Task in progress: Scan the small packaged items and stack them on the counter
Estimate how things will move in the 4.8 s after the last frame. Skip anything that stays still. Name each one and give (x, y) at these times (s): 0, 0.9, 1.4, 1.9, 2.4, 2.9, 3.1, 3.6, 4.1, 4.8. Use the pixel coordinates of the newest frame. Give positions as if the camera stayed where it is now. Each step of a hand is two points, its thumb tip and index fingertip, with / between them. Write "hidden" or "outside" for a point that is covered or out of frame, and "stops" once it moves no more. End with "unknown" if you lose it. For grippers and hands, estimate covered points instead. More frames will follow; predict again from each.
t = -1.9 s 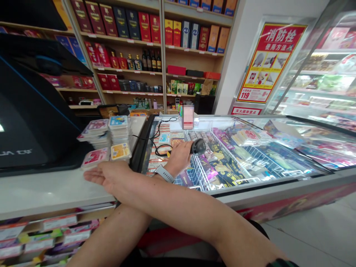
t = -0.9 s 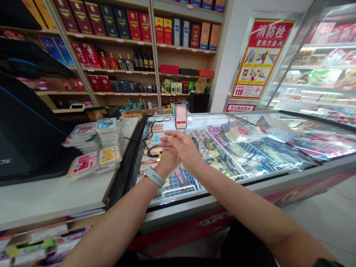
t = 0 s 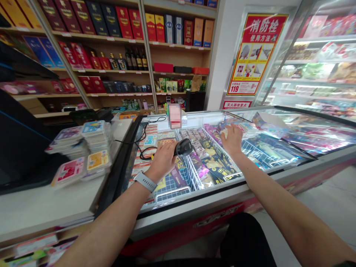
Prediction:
pink-labeled clear packet: (234, 129) (229, 130) (226, 127) (220, 131) (217, 136) (216, 137) (214, 135) (217, 132) (217, 130) (204, 129)
right hand: (224, 133)/(225, 127) (233, 136)/(231, 128) (229, 132)/(230, 128) (223, 134)/(225, 132) (222, 136)/(223, 134) (219, 143)/(218, 140) (218, 141)/(218, 141) (220, 137)/(221, 136) (220, 135)/(224, 133) (210, 133)/(209, 130)

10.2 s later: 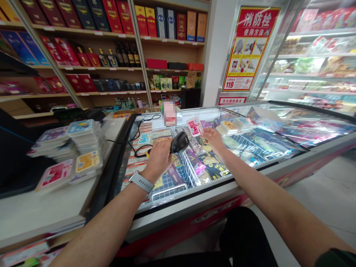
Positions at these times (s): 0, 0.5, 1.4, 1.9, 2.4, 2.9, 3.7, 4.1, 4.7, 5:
pink-labeled clear packet: (194, 128) (194, 127) (194, 128) (195, 128) (197, 127) (195, 125) (150, 124) (116, 141) (59, 170) (57, 172)
right hand: (201, 134)/(204, 132) (201, 134)/(204, 132) (201, 134)/(204, 132) (201, 134)/(204, 132) (202, 133)/(205, 132) (200, 133)/(204, 131) (156, 134)/(162, 133) unknown

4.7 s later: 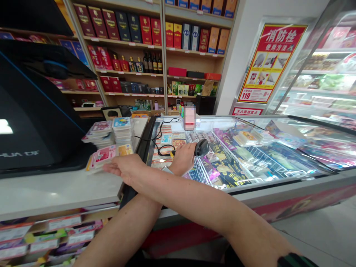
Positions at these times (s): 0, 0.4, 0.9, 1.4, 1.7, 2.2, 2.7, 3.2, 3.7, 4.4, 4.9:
yellow-labeled clear packet: (248, 136) (248, 136) (248, 136) (248, 136) (248, 136) (248, 136) (248, 136) (248, 136) (240, 136) (245, 136) (244, 135)
right hand: (111, 165)/(108, 155) (100, 167)/(107, 159) (113, 161)/(119, 148) (165, 138)/(162, 133) (192, 131)/(191, 126) (215, 135)/(215, 133) (228, 139)/(225, 137) (231, 141)/(227, 138) (238, 138)/(238, 133) (242, 141)/(245, 137) (243, 143)/(242, 137)

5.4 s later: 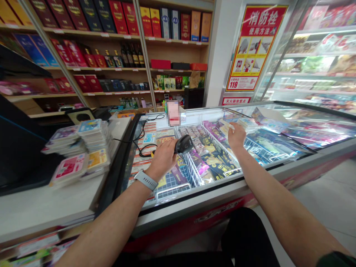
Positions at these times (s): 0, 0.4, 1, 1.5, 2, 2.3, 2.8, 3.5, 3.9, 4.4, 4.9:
yellow-labeled clear packet: (227, 125) (222, 123) (214, 126) (209, 132) (206, 133) (206, 133) (203, 132) (207, 127) (206, 126) stops
right hand: (231, 129)/(228, 124) (227, 127)/(227, 123) (220, 127)/(221, 124) (215, 129)/(213, 124) (208, 136)/(209, 134) (208, 139)/(207, 136) (206, 139)/(206, 138) (208, 132)/(212, 131) (208, 132)/(211, 131) stops

